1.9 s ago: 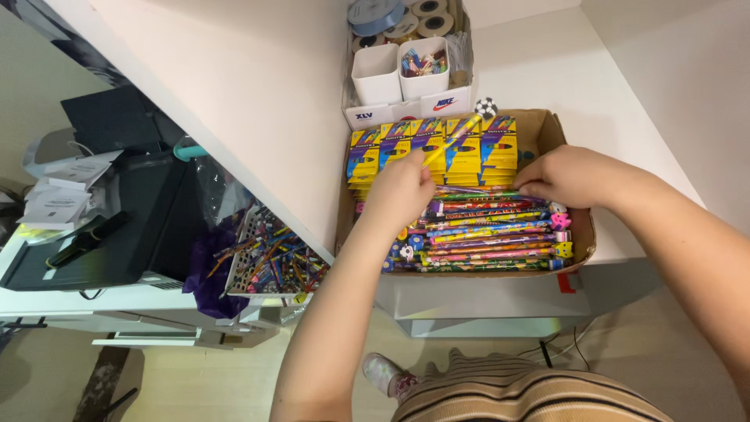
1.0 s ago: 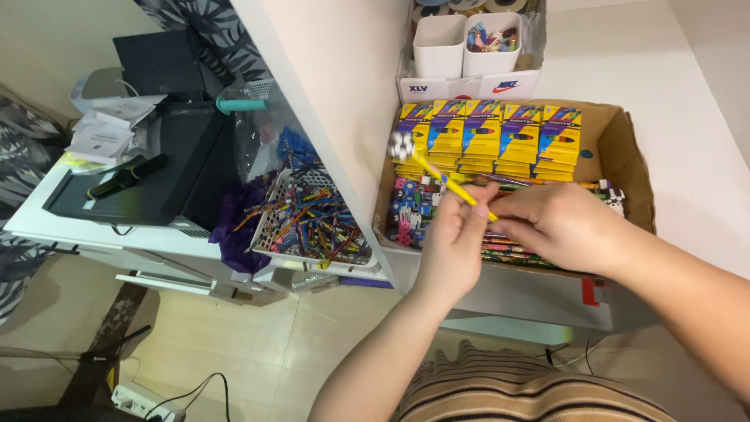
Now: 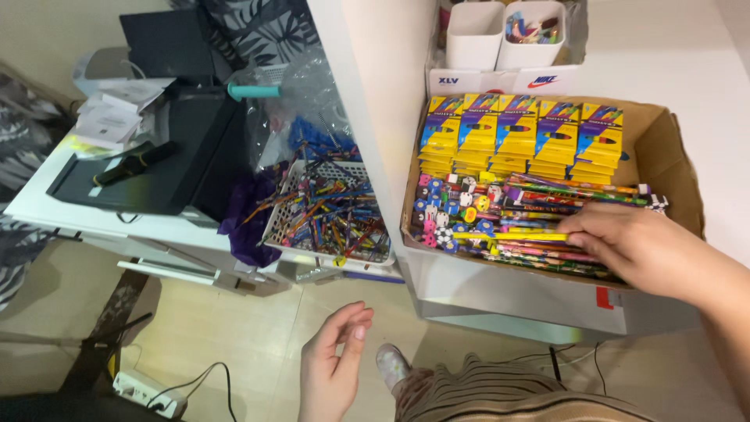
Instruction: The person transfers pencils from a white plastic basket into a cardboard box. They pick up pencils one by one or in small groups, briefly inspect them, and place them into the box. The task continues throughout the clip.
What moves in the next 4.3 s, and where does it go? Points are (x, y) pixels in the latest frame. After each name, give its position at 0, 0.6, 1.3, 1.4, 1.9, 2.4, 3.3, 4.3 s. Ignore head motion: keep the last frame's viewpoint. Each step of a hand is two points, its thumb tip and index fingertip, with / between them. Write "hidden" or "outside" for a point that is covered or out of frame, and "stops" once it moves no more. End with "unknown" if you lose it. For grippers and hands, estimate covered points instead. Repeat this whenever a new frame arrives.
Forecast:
yellow pencil with soccer ball eraser: (511, 237) (497, 249) (485, 251) (487, 250) (507, 254) stops
blue pencil with blue flower eraser: hidden hidden hidden hidden hidden hidden (302, 142) (306, 208)
orange pencil with pineapple eraser: hidden hidden hidden hidden hidden (330, 179) (271, 165) (277, 256)
purple pencil with white rabbit eraser: hidden hidden hidden hidden hidden hidden (282, 143) (217, 218)
left hand: (360, 327)/(363, 308) (356, 313)/(358, 295) (294, 280)/(299, 267) (297, 255)/(296, 241) (345, 204)/(354, 184) (320, 198)/(329, 191) (276, 175)/(279, 161) (265, 218)/(255, 215)
right hand: (580, 242)/(561, 234) (548, 266)/(537, 247) (515, 258)/(509, 254) (519, 265)/(511, 244) (448, 338)/(439, 322) (438, 334)/(428, 321) (402, 325)/(397, 315) (368, 324)/(370, 322)

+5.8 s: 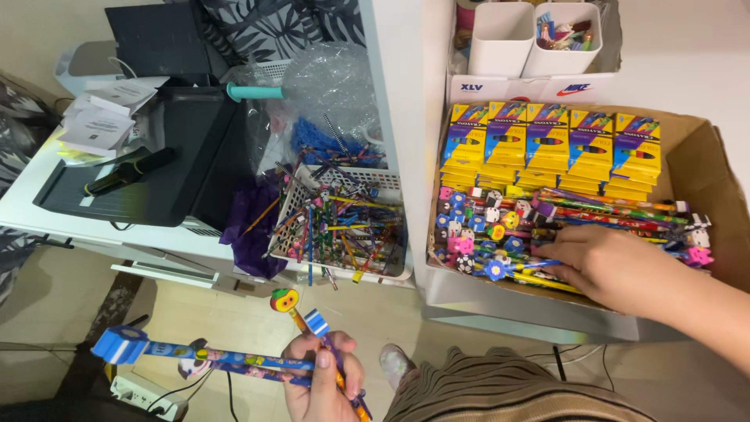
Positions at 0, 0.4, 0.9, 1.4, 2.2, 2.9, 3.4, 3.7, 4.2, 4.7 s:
blue pencil with blue flower eraser: (541, 265) (535, 258) (526, 254) (532, 255) (542, 255) (553, 260) (554, 255) (554, 253) (554, 253) (566, 253)
purple pencil with blue flower eraser: (333, 352) (345, 349) (416, 345) (498, 341) (504, 293) (453, 345) (454, 354) (458, 355) stops
orange pencil with pineapple eraser: (325, 358) (331, 348) (399, 332) (477, 329) (493, 316) (444, 357) (445, 362) (451, 367) stops
blue patterned pencil with blue flower eraser: (223, 356) (237, 353) (403, 363) (497, 295) (438, 261) (383, 311) (385, 320) (391, 319) (403, 322) (405, 321)
purple pencil with white rabbit eraser: (260, 373) (271, 370) (367, 370) (455, 318) (450, 271) (392, 328) (396, 340) (401, 341) (407, 345) (408, 344)
colorful pencil with pink eraser: hidden hidden hidden hidden (625, 280) (548, 272) (567, 247) (587, 273) (590, 270) (604, 277)
left hand: (323, 353)/(321, 340) (334, 350)/(333, 338) (408, 365)/(419, 354) (490, 335)/(506, 335) (506, 304)/(507, 296) (449, 346)/(451, 340) (451, 353)/(451, 346) (456, 355)/(457, 349) (464, 358)/(465, 354) (464, 357)/(464, 353)
right hand: (545, 274)/(534, 255) (539, 270)/(525, 249) (505, 252)/(505, 246) (547, 292)/(535, 291) (560, 271)/(565, 260) (581, 283)/(572, 266) (608, 263)/(599, 245) (618, 274)/(616, 255) (600, 273)/(596, 259) (629, 276)/(621, 255)

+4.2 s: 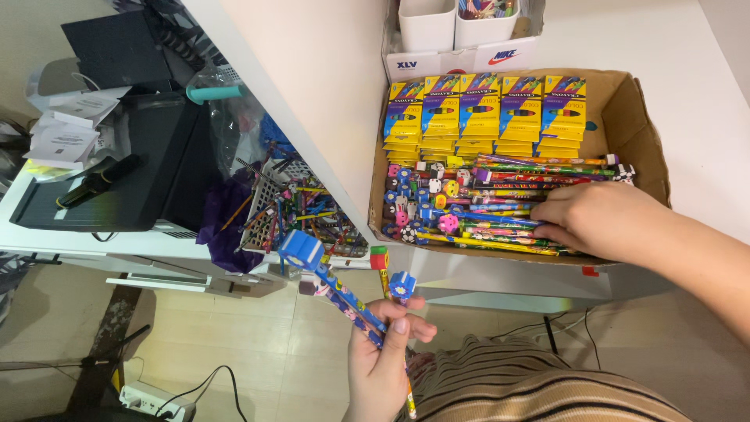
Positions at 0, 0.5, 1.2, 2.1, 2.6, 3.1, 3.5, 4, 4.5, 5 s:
yellow pencil with soccer ball eraser: (480, 243) (480, 243) (480, 243) (483, 241) (537, 230) (523, 229) (523, 220) (530, 230) (521, 249) (521, 249)
blue pencil with blue flower eraser: (498, 219) (509, 217) (512, 211) hidden hidden hidden hidden hidden (524, 214) (524, 214)
blue patterned pencil with blue flower eraser: (343, 293) (347, 292) (348, 293) (333, 305) (358, 287) (349, 290) (344, 294) (346, 296) (346, 294) (360, 286)
purple pencil with white rabbit eraser: (348, 313) (350, 313) (350, 312) (340, 325) (357, 310) (350, 314) (345, 318) (348, 320) (352, 320) (363, 311)
right hand: (539, 232)/(537, 220) (564, 232)/(559, 213) (570, 233)/(564, 229) (436, 224)/(449, 227) (506, 230)/(524, 227) (518, 237)/(524, 226) (515, 229)/(525, 224) (529, 238)/(528, 235) (536, 237)/(540, 231) (540, 231)/(537, 220)

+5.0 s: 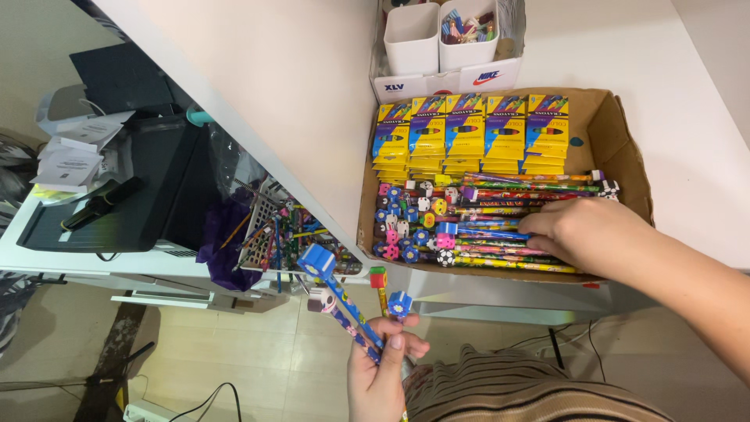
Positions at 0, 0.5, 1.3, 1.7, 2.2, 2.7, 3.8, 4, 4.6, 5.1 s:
purple pencil with blue flower eraser: (398, 335) (414, 329) (485, 326) (516, 218) (507, 220) (509, 216) (509, 239) stops
orange pencil with pineapple eraser: (390, 346) (407, 348) (478, 357) (430, 352) (447, 349) (464, 354) (559, 192) (512, 194) (505, 226) (505, 226)
blue patterned pencil with blue flower eraser: (349, 305) (364, 287) (362, 312) (333, 330) (352, 302) (380, 288) (423, 215) (391, 221) (515, 184) (520, 190)
purple pencil with white rabbit eraser: (353, 331) (367, 312) (391, 317) (374, 330) (383, 313) (398, 306) (416, 241) (393, 252) (516, 221) (371, 213)
left hand: (397, 337)/(399, 331) (415, 329)/(419, 325) (463, 322)/(452, 322) (435, 319)/(432, 321) (448, 314)/(448, 312) (461, 312)/(463, 310) (452, 272)/(467, 272) (425, 279)/(439, 276) (526, 259)/(549, 263) (382, 243)/(396, 217)
right hand: (529, 246)/(526, 235) (552, 240)/(523, 231) (497, 338)/(491, 323) (537, 226)/(532, 214) (534, 235)/(518, 221) (548, 219)/(513, 204) (518, 181)/(503, 166) (483, 202)/(475, 194) (516, 212)/(489, 203) (537, 189)/(524, 173)

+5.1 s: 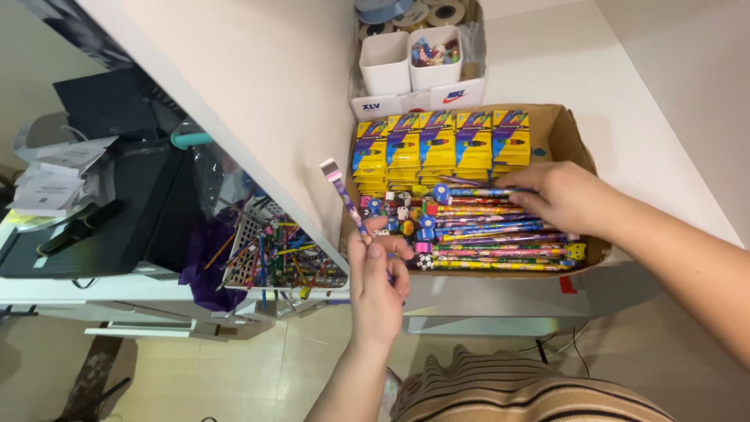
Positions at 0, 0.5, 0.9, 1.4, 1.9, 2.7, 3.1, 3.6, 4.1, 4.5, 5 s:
blue patterned pencil with blue flower eraser: (492, 192) (490, 214) (490, 214) (490, 214) (495, 201) (495, 207) stops
purple pencil with white rabbit eraser: (357, 220) (400, 209) (479, 172) (481, 187) (480, 189) (486, 195) stops
left hand: (368, 246)/(381, 223) (442, 215)/(442, 218) (518, 187)/(519, 166) (438, 185)/(436, 166) (456, 202)/(448, 174) (463, 214)/(444, 182) (464, 216)/(438, 174) (355, 316)/(361, 304) (327, 262)/(320, 279) (338, 275)/(304, 237) (318, 250)/(325, 255)
right hand: (510, 195)/(498, 181) (493, 215)/(477, 200) (528, 203)/(510, 194) (530, 199)/(517, 190) (539, 207)/(530, 192) (539, 198)/(540, 195) (495, 189)/(499, 181) (496, 193)/(487, 173) (563, 303)/(546, 280) (473, 345)/(459, 327) (432, 350)/(422, 339)

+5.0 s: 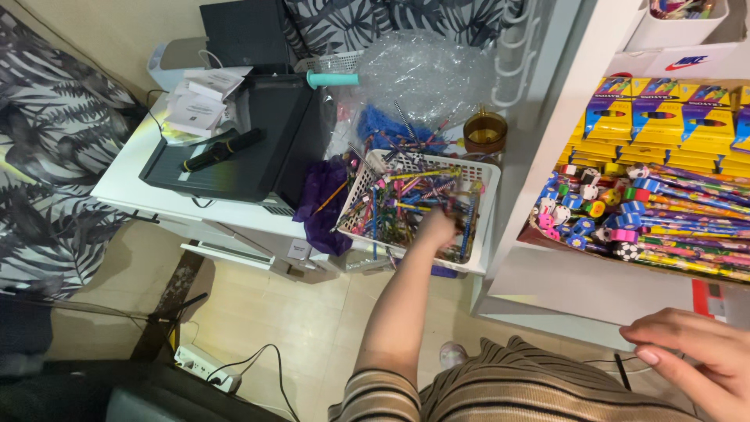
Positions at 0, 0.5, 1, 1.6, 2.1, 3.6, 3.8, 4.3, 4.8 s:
purple pencil with yellow eraser: hidden (453, 219) (452, 244) (642, 333) outside outside stops
purple pencil with soccer ball eraser: hidden (423, 205) (421, 219) (630, 301) (597, 228) outside (725, 253) (722, 266) outside
red pencil with yellow eraser: hidden (451, 225) (429, 283) (576, 330) (567, 282) (608, 302) (547, 315) (610, 305) outside
left hand: (451, 217)/(454, 223) (458, 195)/(465, 203) (443, 264)/(452, 261) (593, 339)/(599, 353) (582, 290)/(592, 293) (620, 297)/(630, 270) (556, 313)/(559, 277) (622, 306)/(624, 267) outside
right hand: (644, 352)/(623, 336) (621, 353)/(602, 341) (587, 351)/(567, 343) (619, 351)/(602, 336) outside outside outside/(728, 253) (749, 279)/(724, 265) outside

